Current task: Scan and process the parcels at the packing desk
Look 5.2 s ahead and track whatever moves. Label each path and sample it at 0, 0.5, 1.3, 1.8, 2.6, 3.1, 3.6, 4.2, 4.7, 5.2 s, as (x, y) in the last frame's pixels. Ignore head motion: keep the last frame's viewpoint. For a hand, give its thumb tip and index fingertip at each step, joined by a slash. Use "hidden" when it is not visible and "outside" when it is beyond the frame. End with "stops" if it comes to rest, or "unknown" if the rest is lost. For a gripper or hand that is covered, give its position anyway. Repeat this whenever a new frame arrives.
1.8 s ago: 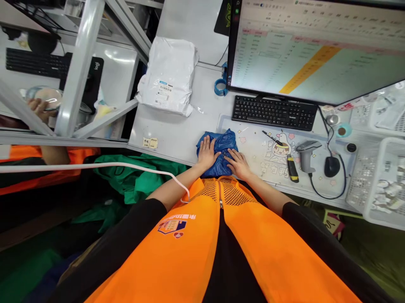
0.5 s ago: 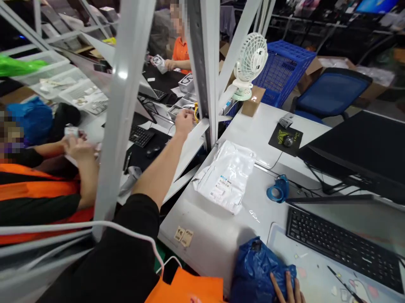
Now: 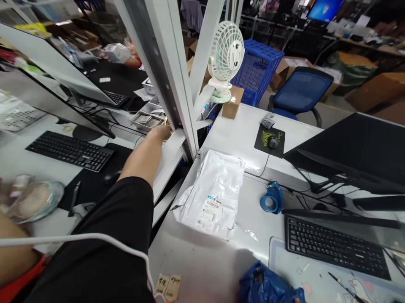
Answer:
blue plastic parcel: hidden (268, 299) outside outside outside outside outside outside outside outside
yellow tape dispenser: (139, 124) (121, 119) outside outside outside outside outside outside outside outside

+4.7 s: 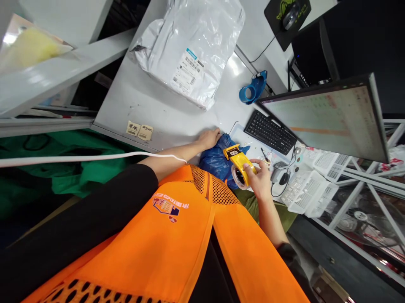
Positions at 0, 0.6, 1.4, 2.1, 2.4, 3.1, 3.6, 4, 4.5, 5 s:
blue plastic parcel: (219, 160) (223, 163) (231, 168) (236, 173) (236, 166) (238, 167) (236, 166) (231, 167) (232, 169) (239, 170)
yellow tape dispenser: (240, 165) (238, 172) (241, 179) (247, 181) (242, 184) (229, 186) (237, 183) (241, 185) (249, 193) (246, 188)
left hand: (221, 135)/(219, 135) (222, 151)/(225, 140) (223, 156)/(232, 143) (227, 166)/(247, 159) (226, 163)/(234, 164) (225, 163)/(227, 163) (231, 163)/(228, 163) (228, 162)/(228, 161) (228, 162)/(228, 158) (236, 160)/(240, 154)
right hand: (243, 163)/(248, 163) (242, 177)/(244, 174) (246, 186)/(246, 181) (252, 189)/(250, 182) (244, 192)/(244, 185) (227, 195)/(226, 187) (239, 191)/(237, 184) (248, 190)/(244, 184) (256, 199)/(252, 193) (252, 192)/(248, 187)

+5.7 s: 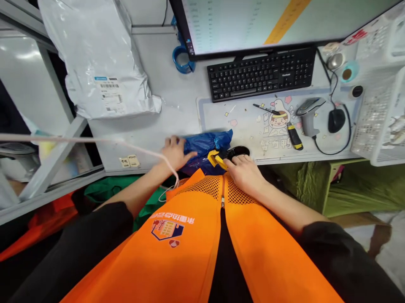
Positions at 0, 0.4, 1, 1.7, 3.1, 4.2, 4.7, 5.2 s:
blue plastic parcel: (204, 148) (199, 153) (193, 153) (196, 153) (199, 152) (201, 166) (193, 163) (181, 174)
yellow tape dispenser: (227, 158) (225, 162) (224, 156) (230, 141) (237, 133) (256, 152) (248, 159) (249, 176)
left hand: (198, 151)/(188, 137) (219, 142)/(228, 142) (205, 153)/(215, 154) (209, 153)/(211, 146) (203, 168)/(206, 153) (210, 173)/(212, 156) (199, 174)/(196, 153) (183, 184)/(190, 171)
right hand: (231, 168)/(224, 162) (231, 172)/(225, 166) (232, 156)/(225, 153) (230, 136)/(233, 133) (236, 131)/(240, 127) (254, 147)/(258, 142) (253, 158)/(253, 153) (257, 172)/(261, 171)

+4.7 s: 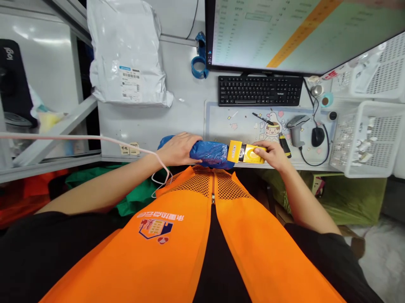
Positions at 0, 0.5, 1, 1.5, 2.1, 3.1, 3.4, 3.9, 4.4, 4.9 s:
blue plastic parcel: (197, 151) (186, 159) (186, 159) (199, 160) (189, 158) (189, 159) (189, 159) (189, 140) (185, 146) (189, 146)
yellow tape dispenser: (247, 152) (246, 168) (239, 161) (248, 128) (244, 139) stops
left hand: (202, 163)/(201, 143) (186, 169)/(194, 157) (195, 171)/(204, 163) (188, 166)/(198, 156) (179, 165)/(185, 153) (191, 171)/(187, 152) (186, 169)/(186, 150) (167, 141)/(152, 124) (172, 141)/(168, 133) (173, 140)/(173, 130)
right hand: (252, 150)/(251, 149) (254, 163)/(257, 166) (237, 158)/(248, 160) (249, 134)/(252, 133) (230, 162)/(224, 147) (184, 174)/(189, 137) (187, 162)/(191, 140) (210, 125)/(212, 126) (183, 141)/(190, 124) (197, 131)/(206, 126)

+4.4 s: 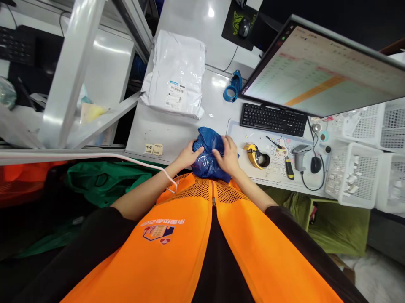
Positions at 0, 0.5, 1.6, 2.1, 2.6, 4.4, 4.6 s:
blue plastic parcel: (211, 154) (213, 155) (210, 144) (212, 146) (215, 148) (195, 143) (195, 143)
yellow tape dispenser: (257, 156) (257, 156) (257, 156) (257, 156) (257, 156) (210, 35) (175, 32)
left hand: (203, 148)/(197, 140) (207, 147)/(203, 138) (193, 120)/(197, 122) (214, 140)/(197, 118) (210, 132)/(203, 123) unknown
right hand: (215, 149)/(222, 136) (225, 143)/(229, 139) (221, 143)/(225, 145) (223, 146)/(226, 148) (224, 148)/(228, 149) (194, 42)/(201, 44) (168, 48)/(177, 46)

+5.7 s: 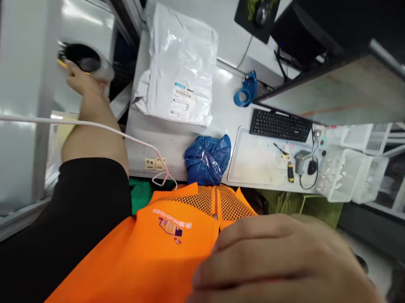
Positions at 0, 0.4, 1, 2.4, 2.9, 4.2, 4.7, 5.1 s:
blue plastic parcel: (208, 159) (208, 159) (205, 124) (186, 74) stops
left hand: (66, 64)/(84, 65) (121, 101)/(113, 95) (194, 133)/(175, 111) (266, 133)/(266, 122) (268, 138)/(266, 126) stops

